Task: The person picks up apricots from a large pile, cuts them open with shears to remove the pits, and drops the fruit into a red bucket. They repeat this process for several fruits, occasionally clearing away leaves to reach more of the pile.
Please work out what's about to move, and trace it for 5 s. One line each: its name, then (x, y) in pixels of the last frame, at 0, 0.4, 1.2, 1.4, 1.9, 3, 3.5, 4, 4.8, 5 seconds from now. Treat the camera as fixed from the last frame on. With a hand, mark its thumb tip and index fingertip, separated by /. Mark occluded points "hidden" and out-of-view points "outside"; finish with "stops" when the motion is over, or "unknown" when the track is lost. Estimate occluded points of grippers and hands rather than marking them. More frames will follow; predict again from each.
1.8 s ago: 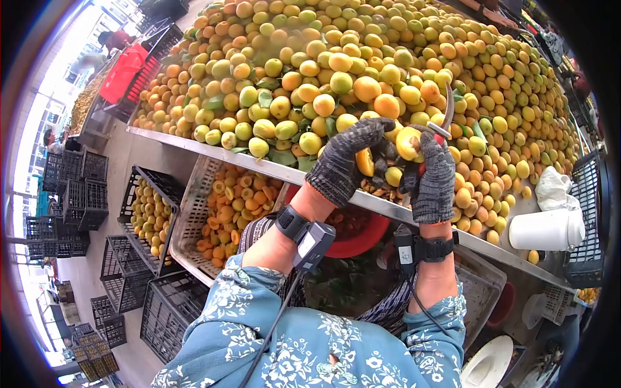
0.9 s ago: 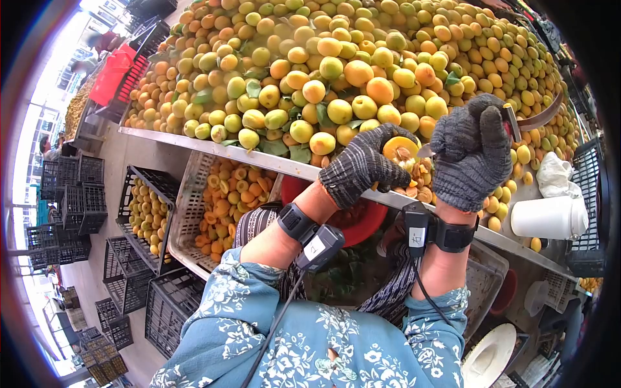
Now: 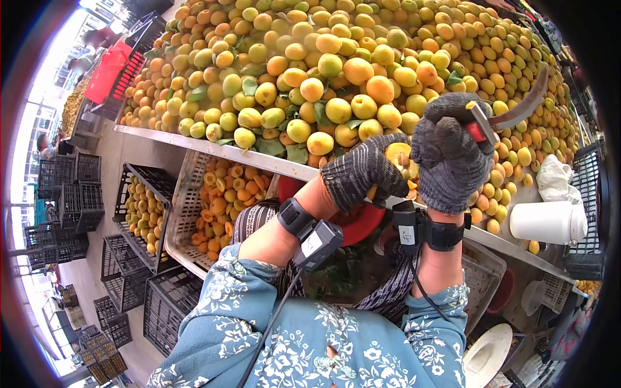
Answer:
curved knife with red handle: (482, 126) (502, 128) (491, 147) (486, 146) (477, 128) (465, 127) (471, 133) (480, 127) (480, 123) (479, 121)
yellow apricot: (399, 156) (402, 153) (408, 171) (406, 172) (396, 175) (403, 173) (404, 168) (398, 171) stops
left hand: (401, 186)/(415, 160) (390, 189)/(403, 187) (399, 198)/(417, 177) (394, 200)/(412, 184) (388, 191)/(405, 169) (405, 201)/(415, 173) (414, 200)/(420, 173) (407, 192)/(413, 154) (410, 176)/(414, 144) (413, 179)/(419, 153)
right hand: (439, 117)/(439, 108) (475, 117)/(466, 107) (447, 132)/(451, 122) (443, 134)/(447, 126) (449, 123)/(440, 121) (451, 114)/(441, 122) (460, 118)/(449, 123) (458, 114)/(452, 120) (459, 108)/(452, 110) (466, 110)/(453, 111)

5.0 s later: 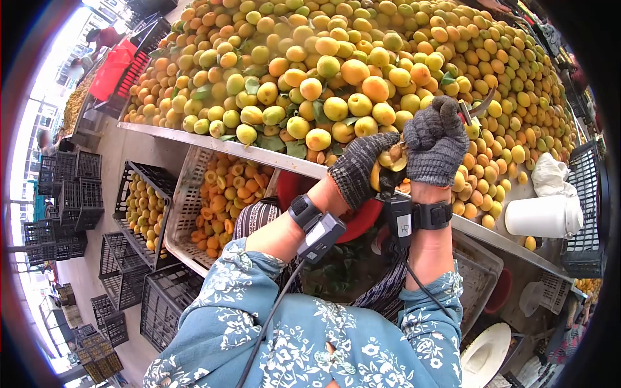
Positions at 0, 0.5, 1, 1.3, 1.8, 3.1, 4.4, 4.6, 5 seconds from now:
curved knife with red handle: (466, 113) (468, 114) (446, 109) (444, 110) (424, 106) (431, 100) (361, 122) stops
yellow apricot: (391, 159) (395, 157) (371, 134) (326, 121) (198, 154) hidden hidden hidden hidden
large yellow-orange apricot: (354, 72) (354, 72) (354, 72) (354, 72) (354, 72) (343, 55) (344, 95) (338, 89) (346, 98)
left hand: (406, 170)/(411, 146) (401, 155)/(412, 141) (387, 150)/(389, 139) (336, 116)/(347, 120) (204, 148)/(212, 139) (362, 79)/(341, 42) (352, 95)/(353, 80) (325, 77)/(345, 78) (342, 82)/(356, 80)
right hand: (453, 104)/(441, 105) (461, 102)/(451, 108) (434, 101)/(422, 103) (428, 103)/(417, 104) (402, 109)/(405, 108) (409, 101)/(410, 100) (358, 128)/(353, 122) stops

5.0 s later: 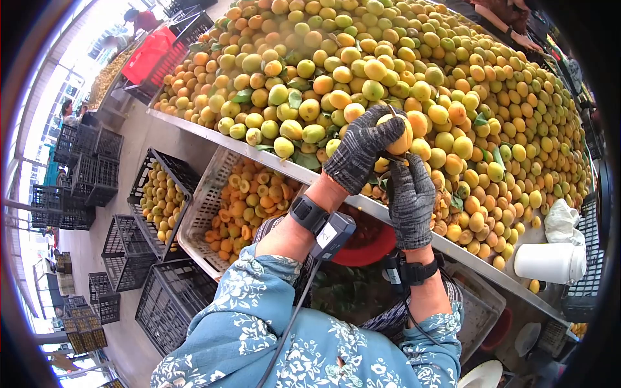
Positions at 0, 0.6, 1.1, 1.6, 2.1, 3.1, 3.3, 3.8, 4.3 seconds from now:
curved knife with red handle: (403, 158) (404, 160) (402, 161) (396, 164) (441, 163) (473, 166) (474, 166) (465, 162) (520, 176)
large yellow-orange apricot: (395, 134) (400, 136) (395, 135) (392, 139) (372, 123) (432, 162) (446, 163) (423, 161) (432, 179)
left hand: (395, 119)/(405, 117) (395, 122)/(404, 118) (391, 124)/(397, 118) (382, 127)/(397, 121) (366, 106)/(376, 116) (407, 142)/(428, 140) (388, 136)/(411, 135) (418, 178)/(425, 159) (430, 192)/(435, 166)
right hand: (397, 163)/(393, 156) (399, 164)/(395, 161) (394, 167)/(396, 157) (388, 166)/(383, 158) (433, 167)/(428, 166) (463, 164)/(447, 141) (465, 168)/(448, 141) (439, 166)/(438, 144) (504, 165)/(498, 146)

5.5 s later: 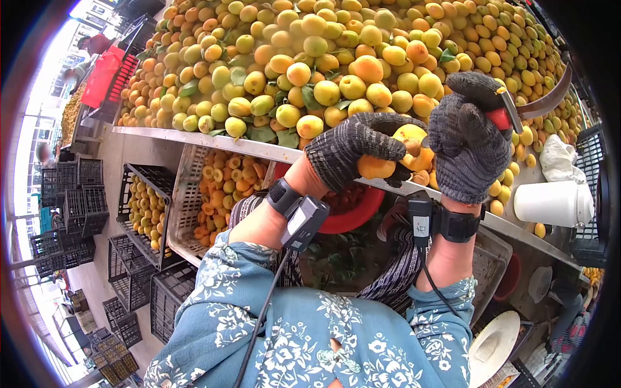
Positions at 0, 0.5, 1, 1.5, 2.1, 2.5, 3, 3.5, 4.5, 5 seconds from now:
curved knife with red handle: (508, 113) (495, 104) (500, 103) (446, 99) (417, 108) (494, 150) (507, 164) (455, 130) (364, 133) (329, 173)
large yellow-orange apricot: (411, 147) (409, 148) (409, 147) (317, 171) (201, 135) (349, 166) (390, 182) (376, 165) (349, 136) (210, 197)
left hand: (403, 158)/(420, 143) (404, 169)/(420, 146) (415, 171)/(423, 130) (269, 179)/(273, 148) (203, 169)/(203, 135) (368, 201)/(364, 141) (399, 212)/(402, 160) (390, 196)/(386, 147) (368, 157)/(354, 129) (226, 212)/(212, 174)
right hand: (469, 100)/(457, 71) (483, 92)/(468, 92) (476, 89)/(463, 77) (422, 94)/(392, 75) (396, 108)/(372, 92) (479, 140)/(451, 109) (479, 149)/(460, 122) (417, 121)/(408, 111) (343, 145)/(354, 127) (319, 182)/(327, 166)

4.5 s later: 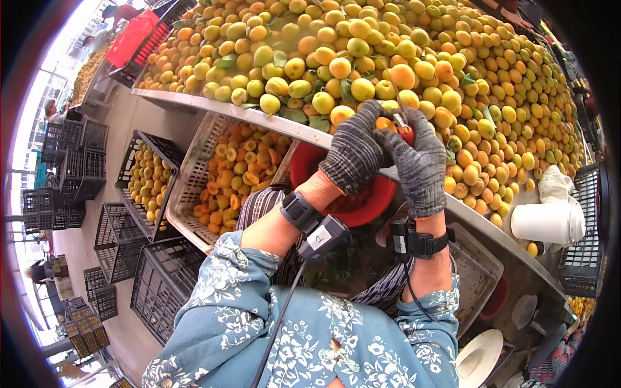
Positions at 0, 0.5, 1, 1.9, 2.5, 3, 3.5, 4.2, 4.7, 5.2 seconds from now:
curved knife with red handle: (402, 124) (364, 155) (459, 127) (401, 109) (394, 107) (388, 101) (387, 105) (387, 108) (376, 108) (414, 95)
large yellow-orange apricot: (385, 126) (236, 163) hidden hidden hidden hidden hidden hidden hidden hidden
large orange apricot: (402, 77) (402, 77) (402, 74) (374, 64) (377, 81) (380, 81) (373, 69) (378, 81) (374, 88) (366, 80)
left hand: (399, 147)/(390, 122) (250, 180)/(243, 141) (409, 79)/(381, 63) (376, 63)/(382, 51) (380, 83)/(380, 67) (374, 74)/(383, 78) (356, 55)/(376, 66) (369, 68)/(376, 71) (363, 71)/(374, 71) (360, 65)/(373, 71)
right hand: (383, 131)/(393, 119) (353, 162)/(362, 149) (436, 120)/(439, 117) (409, 109)/(395, 110) (392, 112)/(384, 111) (386, 105)/(380, 97) (383, 110)/(373, 110) (382, 115)/(376, 110) (373, 112)/(369, 108) (400, 103)/(401, 93)

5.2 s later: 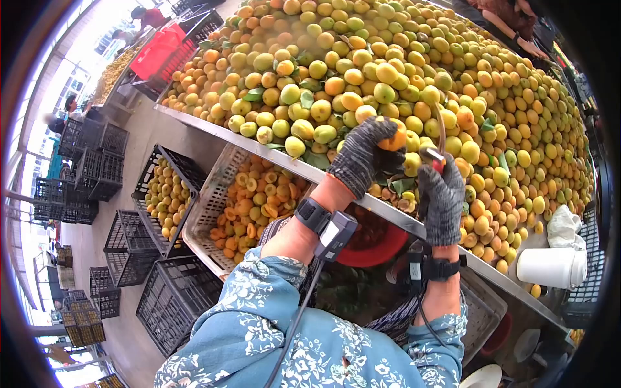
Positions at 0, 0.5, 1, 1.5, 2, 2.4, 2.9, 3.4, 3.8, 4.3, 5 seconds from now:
curved knife with red handle: (437, 156) (465, 159) (490, 159) (520, 180) (515, 179) (510, 178) (510, 172) (421, 169) (377, 204) (442, 153) (455, 153)
large orange apricot: (391, 135) (433, 177) (420, 173) (438, 194) (438, 195) (437, 194) (428, 177) (368, 212) (305, 186) hidden hidden
left hand: (388, 124)/(399, 128) (399, 141)/(419, 156) (421, 180)/(423, 155) (434, 208)/(444, 180) (437, 188)/(443, 182) (431, 201)/(443, 182) (427, 183)/(429, 169) (396, 191)/(410, 166) (312, 170)/(317, 167) (339, 133)/(342, 131) (411, 133)/(419, 130)
right hand: (422, 165)/(424, 153) (458, 171)/(454, 164) (466, 157)/(465, 155) (503, 165)/(495, 163) (495, 165)/(492, 165) (503, 166)/(490, 172) (489, 161)/(483, 165) (403, 175)/(408, 163) (372, 209)/(377, 200) (427, 161)/(439, 145) (446, 161)/(443, 153)

